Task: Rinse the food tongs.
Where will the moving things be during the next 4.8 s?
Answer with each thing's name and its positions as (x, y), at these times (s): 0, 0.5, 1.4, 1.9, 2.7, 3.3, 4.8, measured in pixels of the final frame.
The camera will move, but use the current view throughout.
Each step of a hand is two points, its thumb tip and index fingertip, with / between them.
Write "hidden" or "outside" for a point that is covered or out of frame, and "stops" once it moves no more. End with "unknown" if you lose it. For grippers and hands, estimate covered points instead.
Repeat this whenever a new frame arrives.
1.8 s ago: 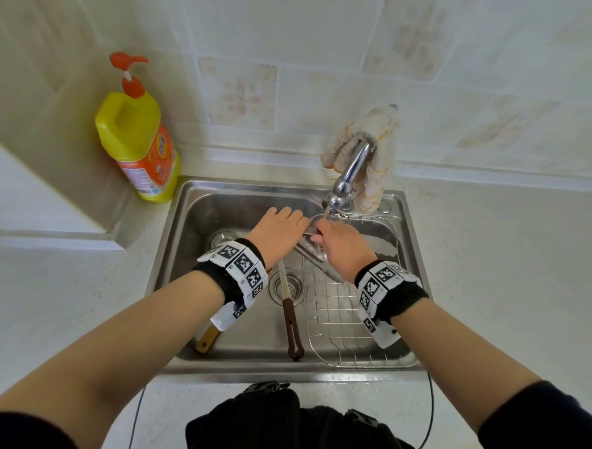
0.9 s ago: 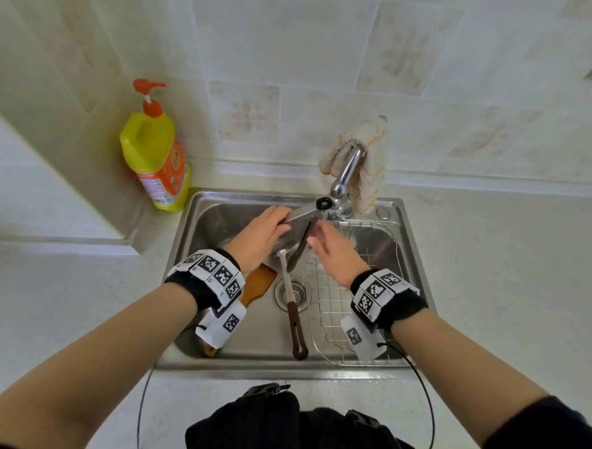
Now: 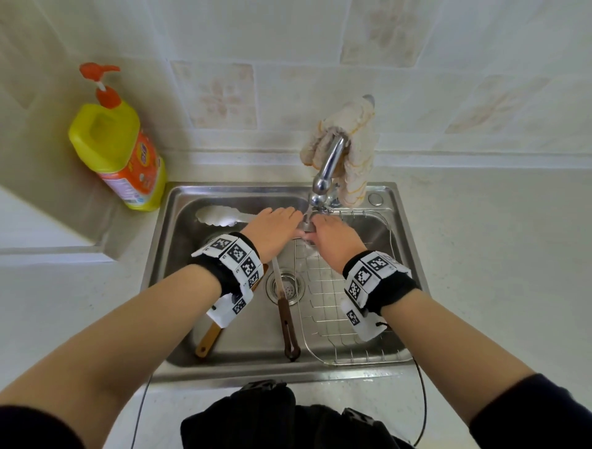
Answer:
metal food tongs: (259, 220) (269, 231) (284, 237) (281, 236) (274, 225) (268, 228) (294, 253)
left hand: (303, 228)/(302, 216) (318, 234)/(312, 230) (286, 234)/(278, 235) (276, 236)/(266, 239) (263, 227)/(255, 197) (266, 232)/(267, 204) (286, 248)/(286, 239)
right hand: (308, 230)/(311, 220) (323, 239)/(325, 229) (316, 237)/(321, 225) (318, 231)/(323, 219) (288, 231)/(301, 234) (279, 233)/(291, 235) (321, 262)/(336, 257)

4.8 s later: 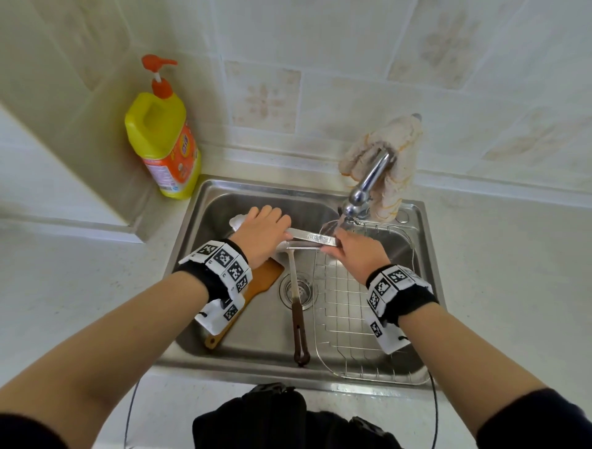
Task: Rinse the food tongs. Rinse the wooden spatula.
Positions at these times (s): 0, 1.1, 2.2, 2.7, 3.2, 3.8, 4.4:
metal food tongs: (294, 236) (264, 281) (194, 301) (195, 303) (207, 297) (267, 231) (299, 212)
wooden spatula: (248, 296) (248, 296) (248, 296) (248, 296) (238, 273) (226, 246) (240, 223)
left hand: (287, 230)/(287, 222) (266, 299)/(268, 297) (189, 291)/(187, 290) (176, 301)/(169, 313) unknown
right hand: (320, 244)/(335, 241) (283, 294)/(285, 305) (220, 317)/(238, 313) (237, 301)/(255, 307) (256, 252)/(279, 256) (281, 226)/(304, 233) (301, 221)/(315, 222)

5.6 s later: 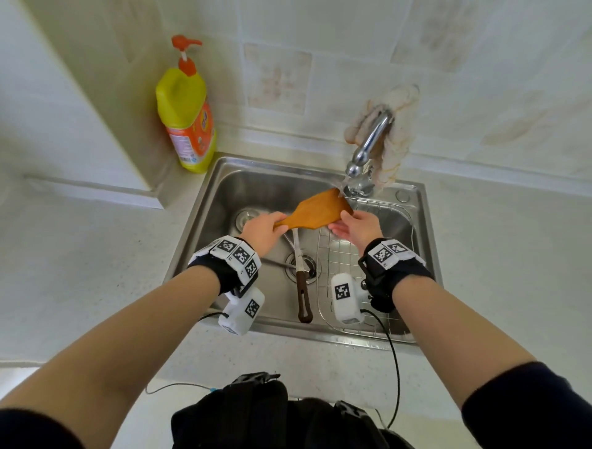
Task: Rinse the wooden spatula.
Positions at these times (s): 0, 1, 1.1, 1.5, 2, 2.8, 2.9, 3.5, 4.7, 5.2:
wooden spatula: (285, 221) (289, 234) (290, 238) (295, 235) (299, 229) (280, 227) (279, 229) (272, 228) (281, 225) (288, 233)
left hand: (285, 225)/(285, 221) (296, 233)/(297, 234) (295, 236)/(297, 233) (305, 233)/(306, 232) (303, 228)/(302, 230) (286, 227)/(287, 223) (285, 228)/(286, 224) (277, 230)/(270, 223) (299, 226)/(296, 214) (303, 234)/(305, 226)
right hand: (341, 214)/(337, 217) (327, 257)/(324, 207) (335, 257)/(345, 207) (317, 258)/(315, 207) (331, 250)/(341, 203) (321, 247)/(317, 202) (337, 242)/(337, 197) (329, 221)/(324, 214) (317, 253)/(315, 202) (318, 258)/(332, 212)

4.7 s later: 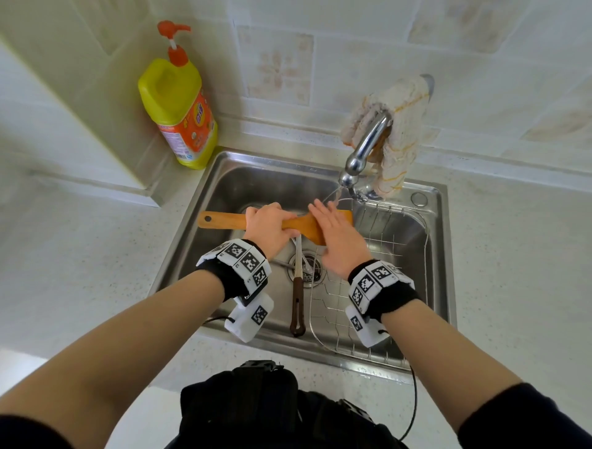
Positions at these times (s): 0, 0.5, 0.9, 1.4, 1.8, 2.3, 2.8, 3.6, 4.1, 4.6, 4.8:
wooden spatula: (282, 223) (289, 230) (294, 226) (289, 226) (291, 230) (284, 226) (281, 227) (270, 232) (270, 215) (299, 211) (297, 200)
left hand: (301, 223)/(298, 211) (305, 231)/(307, 223) (310, 221)/(309, 220) (306, 221)/(300, 213) (308, 228)/(306, 219) (301, 223)/(296, 212) (296, 227)/(292, 219) (285, 232)/(285, 221) (284, 217)/(286, 207) (294, 218)/(306, 198) (296, 233)/(290, 219)
right hand: (321, 249)/(316, 198) (321, 254)/(334, 207) (325, 258)/(325, 209) (336, 250)/(342, 204) (317, 251)/(314, 205) (342, 242)/(345, 195) (326, 240)/(322, 196) (325, 253)/(333, 204) (345, 229)/(350, 196) (332, 232)/(335, 230) (327, 228)/(328, 225)

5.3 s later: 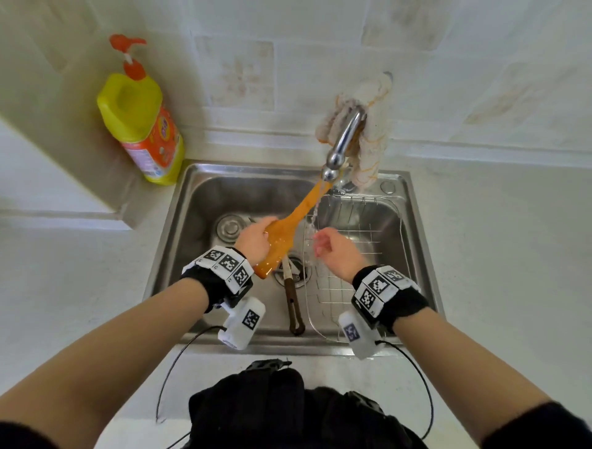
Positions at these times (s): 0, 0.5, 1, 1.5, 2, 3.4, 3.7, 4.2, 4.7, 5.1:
wooden spatula: (296, 218) (316, 223) (323, 223) (316, 222) (320, 230) (318, 228) (317, 229) (351, 241) (378, 259) (344, 253)
left hand: (265, 233)/(275, 219) (299, 261)/(290, 220) (288, 243)/(293, 203) (289, 240)/(290, 202) (288, 249)/(291, 209) (278, 247)/(287, 209) (278, 248)/(288, 209) (311, 245)/(315, 212) (337, 258)/(351, 243) (306, 251)/(314, 233)
right hand: (321, 249)/(315, 239) (331, 236)/(321, 204) (339, 228)/(333, 207) (317, 241)/(313, 197) (322, 249)/(310, 206) (331, 250)/(329, 208) (345, 253)/(347, 208) (379, 251)/(384, 242) (427, 271)/(419, 256) (400, 271)/(390, 234)

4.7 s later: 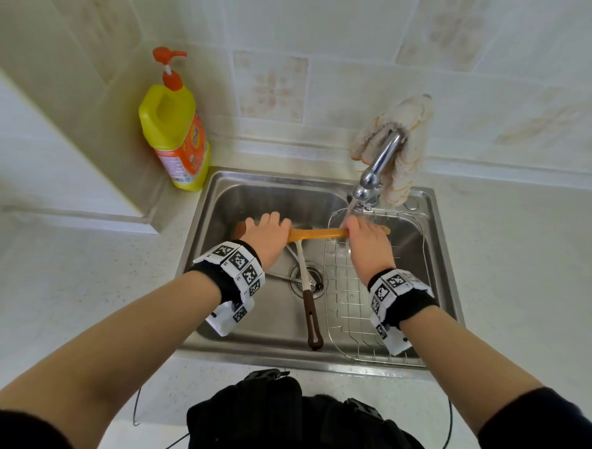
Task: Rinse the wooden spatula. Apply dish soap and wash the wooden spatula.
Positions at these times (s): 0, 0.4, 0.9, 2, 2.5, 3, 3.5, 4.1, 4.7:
wooden spatula: (310, 233) (277, 234) (243, 284) (165, 274) (52, 153) (86, 83) (101, 83) (148, 153) (148, 153)
left hand: (271, 239)/(283, 223) (238, 238)/(244, 219) (208, 306)/(207, 280) (94, 263)/(78, 228) outside outside (35, 101)/(40, 110) (33, 77)/(26, 81) (53, 85)/(64, 73)
right hand: (352, 236)/(344, 223) (331, 241)/(318, 209) (275, 273)/(273, 254) (205, 293)/(231, 282) (106, 160)/(131, 157) (114, 81)/(113, 82) (93, 103)/(111, 104) (98, 21)/(100, 41) (122, 35)/(106, 69)

